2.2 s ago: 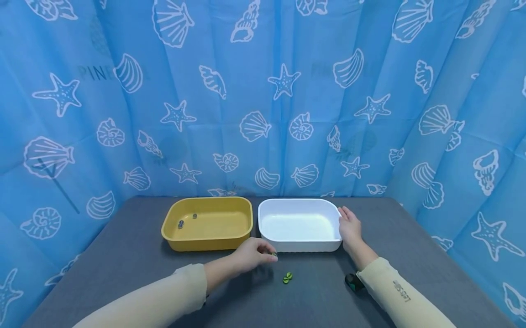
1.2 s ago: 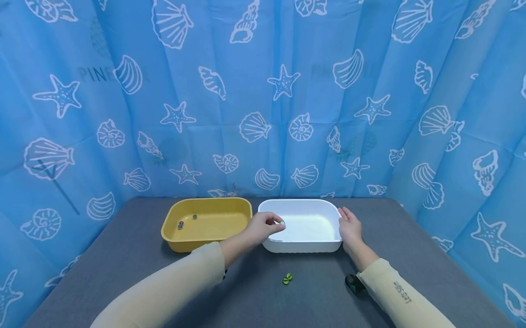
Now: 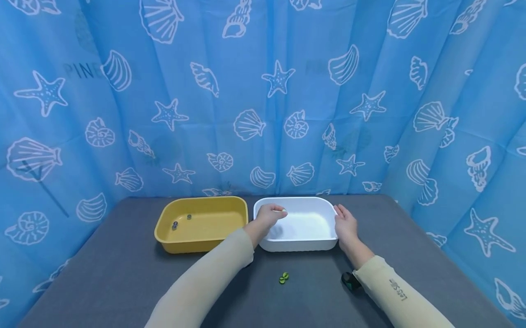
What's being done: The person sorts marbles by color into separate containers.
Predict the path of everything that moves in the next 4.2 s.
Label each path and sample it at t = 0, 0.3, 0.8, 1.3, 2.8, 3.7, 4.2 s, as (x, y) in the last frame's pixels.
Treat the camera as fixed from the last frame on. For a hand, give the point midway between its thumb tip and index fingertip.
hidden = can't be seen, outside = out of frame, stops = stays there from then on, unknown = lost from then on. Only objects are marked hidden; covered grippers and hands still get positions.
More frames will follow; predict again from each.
green glass marble: (284, 210) (284, 213) hidden hidden (320, 220) stops
left hand: (290, 213) (291, 215) (290, 224) (289, 227) (275, 246) (285, 276) (288, 279)

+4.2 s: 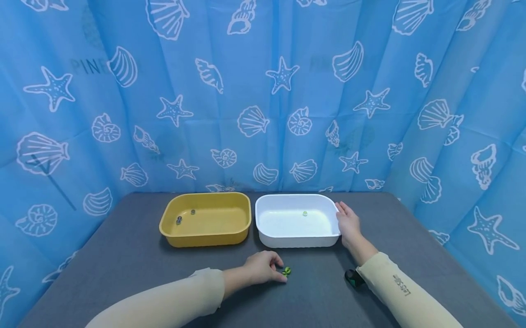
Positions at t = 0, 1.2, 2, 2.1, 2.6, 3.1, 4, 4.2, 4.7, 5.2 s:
green glass marble: (284, 274) (284, 272) (278, 264) (278, 261) (278, 243) (282, 230) (285, 212) (286, 212) hidden hidden
left hand: (290, 275) (290, 275) (286, 268) (285, 265) (286, 247) (290, 233) (292, 215) (293, 214) (295, 226) (294, 229)

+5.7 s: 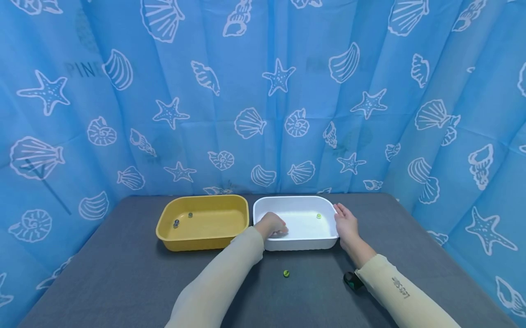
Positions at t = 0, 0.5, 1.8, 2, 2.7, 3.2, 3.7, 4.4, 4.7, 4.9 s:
green glass marble: (286, 273) (286, 273) (286, 273) (286, 273) (286, 272) (286, 272) (283, 261) (285, 231) (283, 219) (283, 214)
left hand: (292, 230) (296, 222) (289, 265) (290, 269) (294, 274) (294, 275) (290, 265) (292, 233) (292, 221) (292, 217)

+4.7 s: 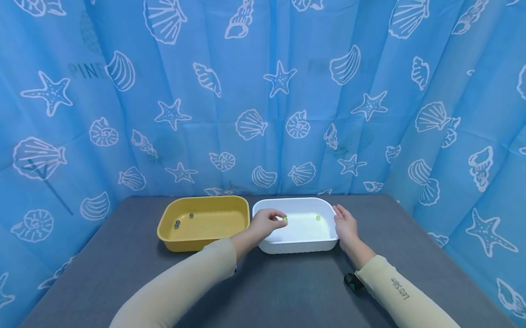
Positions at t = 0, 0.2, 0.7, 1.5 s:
green glass marble: (284, 220) (284, 215) (285, 219) (287, 230)

